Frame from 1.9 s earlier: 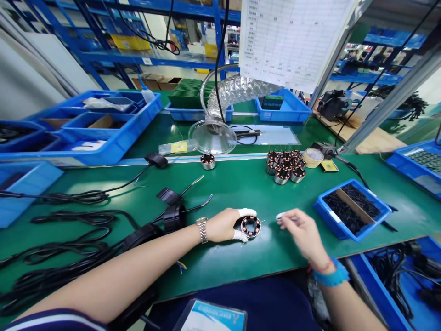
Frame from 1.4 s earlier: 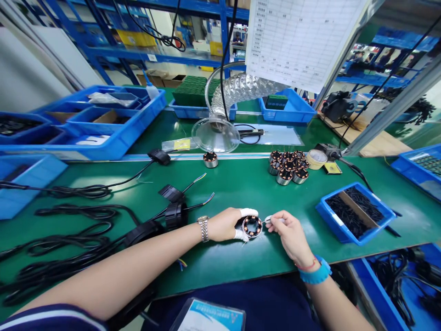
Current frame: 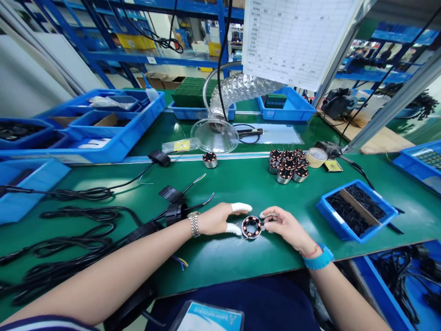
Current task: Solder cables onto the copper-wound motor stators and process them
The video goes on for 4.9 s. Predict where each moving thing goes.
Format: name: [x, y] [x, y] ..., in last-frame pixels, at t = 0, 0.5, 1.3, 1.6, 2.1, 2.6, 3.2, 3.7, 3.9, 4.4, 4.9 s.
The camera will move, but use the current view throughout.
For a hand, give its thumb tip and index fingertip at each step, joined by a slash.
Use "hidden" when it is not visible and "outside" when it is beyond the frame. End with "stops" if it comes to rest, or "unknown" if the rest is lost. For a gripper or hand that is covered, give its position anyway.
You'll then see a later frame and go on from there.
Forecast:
copper-wound motor stator: [252, 227] [253, 227] [253, 227] [253, 227] [253, 227] [253, 227] [253, 227] [253, 227] [253, 228] [259, 177] [263, 159]
left hand: [242, 237]/[252, 214] [247, 220]/[243, 218] [234, 220]/[232, 213] [242, 227]/[243, 224] [238, 222]/[237, 222] [237, 222]/[236, 219] [230, 236]/[233, 231] [238, 228]/[237, 227] [234, 238]/[232, 220] [263, 187]/[257, 173] [238, 167]/[234, 155]
right hand: [264, 226]/[262, 217] [244, 243]/[249, 218] [242, 242]/[250, 221] [242, 241]/[250, 222] [241, 241]/[250, 223] [241, 240]/[250, 223] [241, 239]/[251, 223] [241, 239]/[251, 224] [241, 242]/[250, 220] [286, 241]/[292, 220] [303, 236]/[303, 225]

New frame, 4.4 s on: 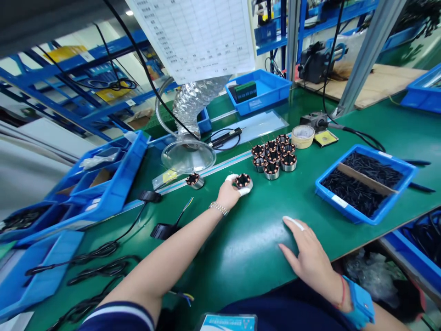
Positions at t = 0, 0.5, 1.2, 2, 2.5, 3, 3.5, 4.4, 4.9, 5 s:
copper-wound motor stator: [243, 183] [245, 160] stops
copper-wound motor stator: [195, 181] [192, 180] [246, 240] [250, 245] [251, 242] [251, 242] [246, 249] stops
left hand: [251, 191]/[242, 178] [221, 178]/[213, 168] [246, 260]/[247, 240] [249, 268]/[251, 234] [246, 261]/[251, 230] [245, 259]/[251, 230] [239, 262]/[250, 230] [237, 263]/[247, 237] [230, 259]/[238, 243] [230, 252]/[233, 246]
right hand: [285, 246]/[285, 221] [301, 238]/[296, 225] [341, 186]/[336, 187] [259, 231]/[260, 234] [255, 234]/[257, 241] [258, 237]/[259, 241] [251, 244]/[253, 236] [254, 255]/[246, 246] [246, 279]/[245, 233] [241, 277]/[241, 237]

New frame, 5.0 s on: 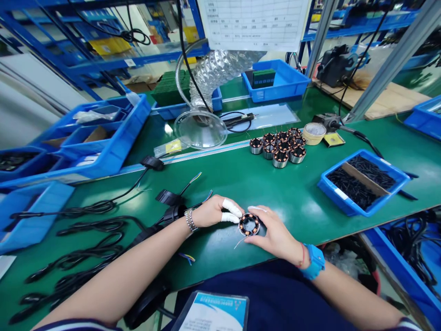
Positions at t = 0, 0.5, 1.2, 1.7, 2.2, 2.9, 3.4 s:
left hand: [239, 221]/[240, 218] [244, 212]/[242, 215] [240, 227]/[245, 222] [234, 220]/[234, 218] [230, 210]/[225, 218] [228, 237]/[230, 224] [243, 227]/[244, 233]
right hand: [246, 244]/[248, 211] [243, 238]/[249, 216] [244, 237]/[249, 216] [242, 236]/[249, 217] [241, 234]/[250, 217] stops

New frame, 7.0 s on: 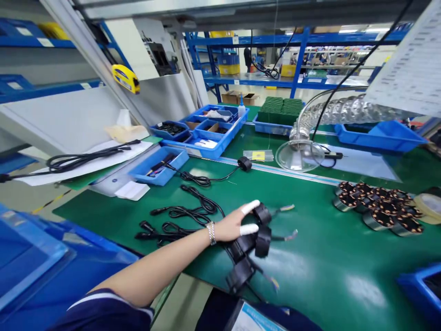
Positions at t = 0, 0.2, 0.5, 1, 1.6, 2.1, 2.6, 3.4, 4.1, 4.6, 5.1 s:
black motor cap with bundled cable: [245, 164] [245, 164] [245, 164] [245, 164] [245, 164] [245, 164] [245, 164] [245, 164] [247, 172] [271, 213] [290, 220]
black motor cap with cable: [262, 214] [270, 232] [269, 231] [279, 223] [274, 216] [284, 219] [281, 219] [301, 252] [304, 248] [303, 248] [306, 252]
black motor cap with cable: [263, 242] [263, 242] [263, 242] [285, 255] [284, 259] stops
black motor cap with cable: [243, 246] [243, 246] [243, 246] [262, 257] [265, 260] stops
black motor cap with cable: [240, 274] [240, 274] [240, 274] [273, 289] stops
left hand: [257, 228]/[260, 203] [250, 239]/[260, 216] [212, 284]/[235, 240] [256, 311]/[273, 259] [205, 254]/[221, 240] [219, 237]/[230, 221] [215, 219]/[226, 211] [214, 219]/[212, 219] [250, 180]/[247, 173] [281, 218]/[284, 217] [313, 222]/[311, 220]

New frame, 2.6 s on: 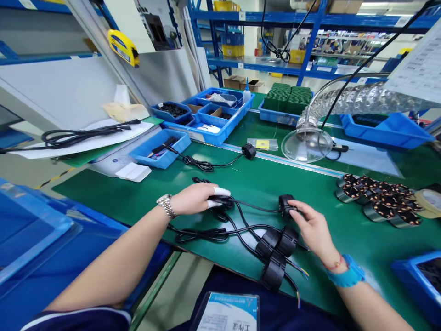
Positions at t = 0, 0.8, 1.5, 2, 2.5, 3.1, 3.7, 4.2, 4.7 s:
black motor cap with bundled cable: [249, 151] [249, 151] [254, 160] [279, 202] [300, 211] [300, 211] [312, 218] stops
black motor cap with cable: [286, 206] [305, 237] [308, 234] [305, 234] [307, 238] stops
left hand: [220, 203]/[231, 196] [219, 203]/[216, 204] [256, 167]/[253, 160] [284, 206]/[287, 206] [317, 210]/[315, 209] [318, 205]/[316, 203] [326, 212]/[318, 214] stops
right hand: [292, 211]/[288, 202] [310, 259]/[305, 243] [325, 248]/[329, 226] [307, 250]/[306, 226] [335, 210]/[328, 202] [338, 201]/[334, 211] [426, 252]/[411, 250] [439, 285]/[426, 283] [440, 288]/[431, 284]

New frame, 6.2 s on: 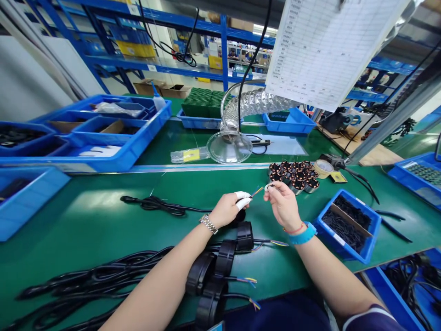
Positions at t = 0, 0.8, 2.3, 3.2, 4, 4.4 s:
right hand: [269, 188]/[270, 186] [266, 188]/[267, 186] [252, 201]/[253, 201] [265, 186]/[260, 184] [251, 201]/[250, 204] [263, 179]/[261, 177]

